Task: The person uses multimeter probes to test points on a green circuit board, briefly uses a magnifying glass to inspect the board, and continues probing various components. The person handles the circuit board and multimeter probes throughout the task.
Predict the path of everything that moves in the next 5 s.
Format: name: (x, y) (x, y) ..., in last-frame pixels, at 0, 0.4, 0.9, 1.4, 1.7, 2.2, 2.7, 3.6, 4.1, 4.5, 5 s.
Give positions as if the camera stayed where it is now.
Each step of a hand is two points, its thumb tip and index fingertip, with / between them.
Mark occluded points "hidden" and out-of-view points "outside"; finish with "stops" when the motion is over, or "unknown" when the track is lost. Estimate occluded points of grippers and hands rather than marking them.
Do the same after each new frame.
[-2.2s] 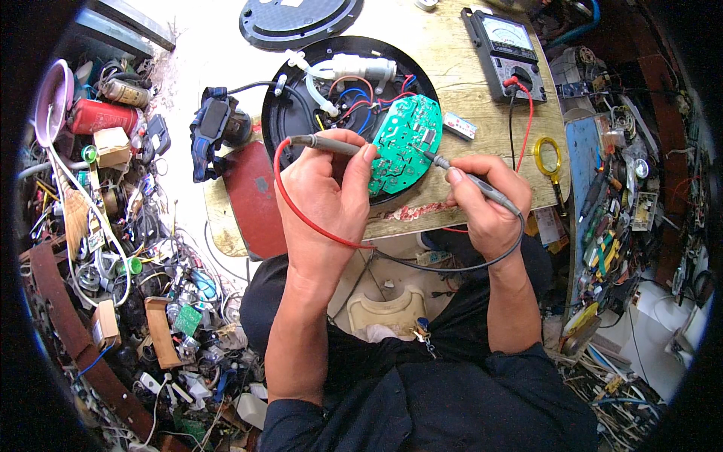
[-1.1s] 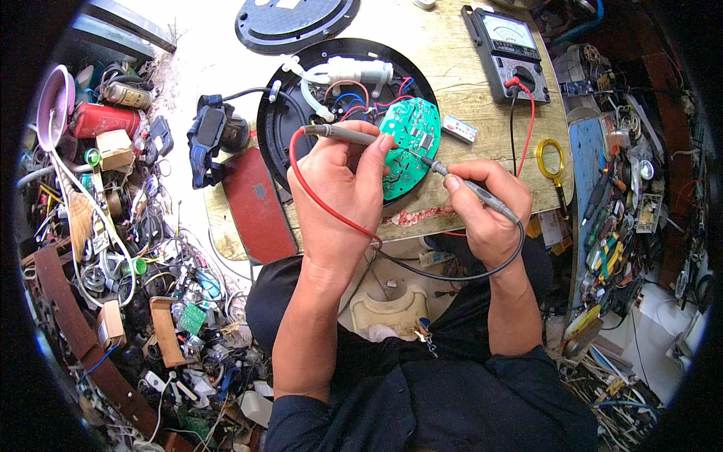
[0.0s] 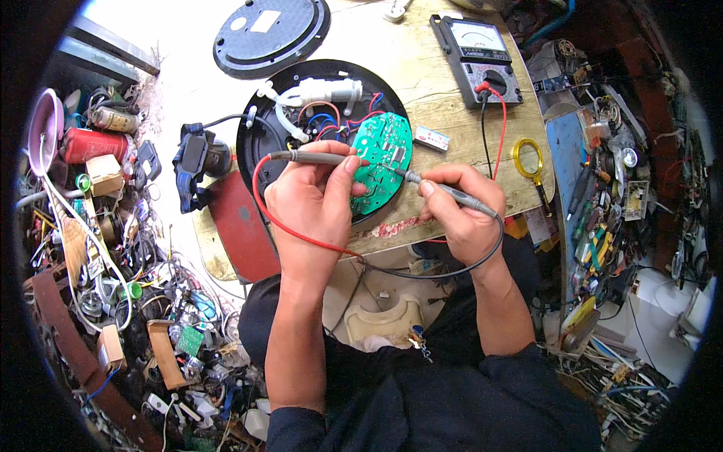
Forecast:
grey multimeter probe with red tip and red lead: (324, 158) (325, 158) (321, 157) (320, 157) (320, 157) (324, 158) (324, 161) (320, 162) (440, 245) (447, 219) (453, 207)
grey multimeter probe with black tip and black lead: (446, 191) (448, 193) (448, 194) (448, 194) (448, 194) (446, 196) (450, 185) (447, 203) (427, 226) (415, 216) (302, 167)
left hand: (352, 157)/(351, 153) (355, 159)/(353, 159) (353, 157)/(351, 153) (353, 154)/(353, 156) (353, 155)/(353, 156) (355, 158)/(354, 159) (351, 160)/(350, 162) (356, 156)/(349, 152) (430, 243)/(473, 208) (413, 225)/(423, 173) (333, 155)/(326, 137)
right hand: (424, 188)/(424, 185) (426, 187)/(428, 183) (427, 189)/(428, 184) (428, 188)/(429, 185) (427, 190)/(428, 184) (424, 191)/(426, 184) (435, 181)/(427, 178) (423, 198)/(433, 185) (426, 257)/(427, 192) (416, 211)/(434, 184) (430, 200)/(431, 175)

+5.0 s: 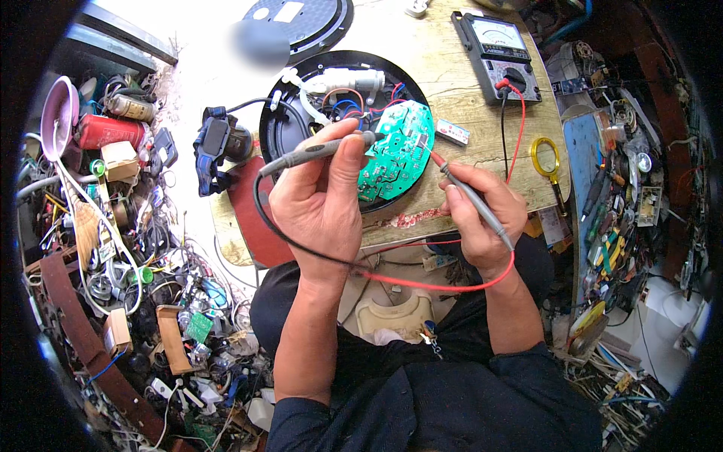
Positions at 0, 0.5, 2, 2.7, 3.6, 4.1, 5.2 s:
grey multimeter probe with red tip and red lead: (472, 198) (460, 193) stops
grey multimeter probe with black tip and black lead: (325, 150) (333, 149) (344, 148) stops
left hand: (358, 140)/(350, 123) (360, 141)/(360, 138) (371, 144)/(368, 140) (373, 144)/(369, 144) (372, 145)/(367, 140) (372, 144)/(369, 145) (370, 146)/(369, 148)
right hand: (450, 190)/(451, 166) (436, 186)/(439, 171) (436, 186)/(437, 174) stops

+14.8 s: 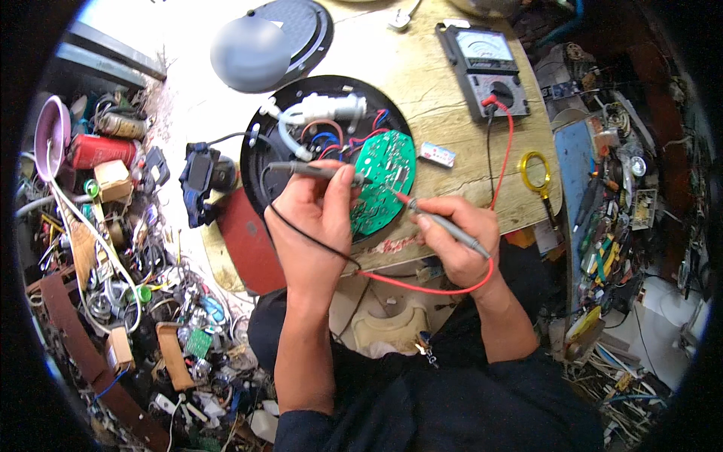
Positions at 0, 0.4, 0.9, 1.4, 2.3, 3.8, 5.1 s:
grey multimeter probe with red tip and red lead: (443, 223) (442, 220) (449, 208) (453, 206) (456, 205) (456, 208) (449, 210)
grey multimeter probe with black tip and black lead: (321, 173) (320, 179) (321, 194) (324, 214) (322, 210) stops
left hand: (345, 168)/(343, 171) (345, 176)/(343, 171) (350, 191)/(348, 180) (352, 203)/(353, 187) (353, 200)/(355, 186) (353, 199)/(353, 185) (349, 199)/(349, 186)
right hand: (424, 220)/(420, 205) (423, 218)/(418, 204) (430, 204)/(419, 196) (431, 202)/(421, 197) (437, 201)/(429, 193) (436, 205)/(427, 194) (428, 208)/(419, 198)

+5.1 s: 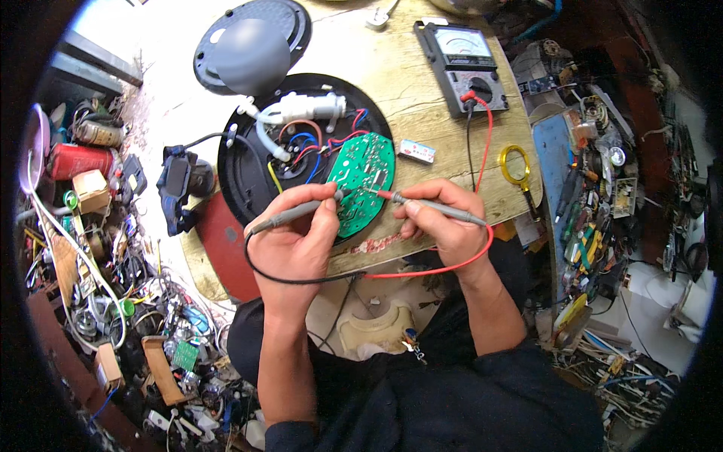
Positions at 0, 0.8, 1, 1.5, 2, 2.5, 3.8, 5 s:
grey multimeter probe with red tip and red lead: (432, 207) (483, 149) (477, 130) (452, 146) (452, 157) (453, 152) (461, 160) (458, 166)
grey multimeter probe with black tip and black lead: (300, 210) (292, 158) (295, 123) (320, 175) (324, 182) (326, 184) (323, 195) (330, 174)
left hand: (331, 199)/(330, 186) (329, 145)/(328, 131) (334, 110)/(335, 104) (346, 162)/(343, 152) (356, 167)/(349, 160) (358, 170)/(351, 162) (353, 182)/(346, 174) (362, 162)/(358, 151)
right hand: (410, 205)/(401, 195) (460, 146)/(452, 133) (451, 116)/(444, 109) (413, 140)/(410, 133) (412, 148)/(409, 139) (418, 142)/(413, 133) (424, 147)/(418, 140) (418, 154)/(414, 147)

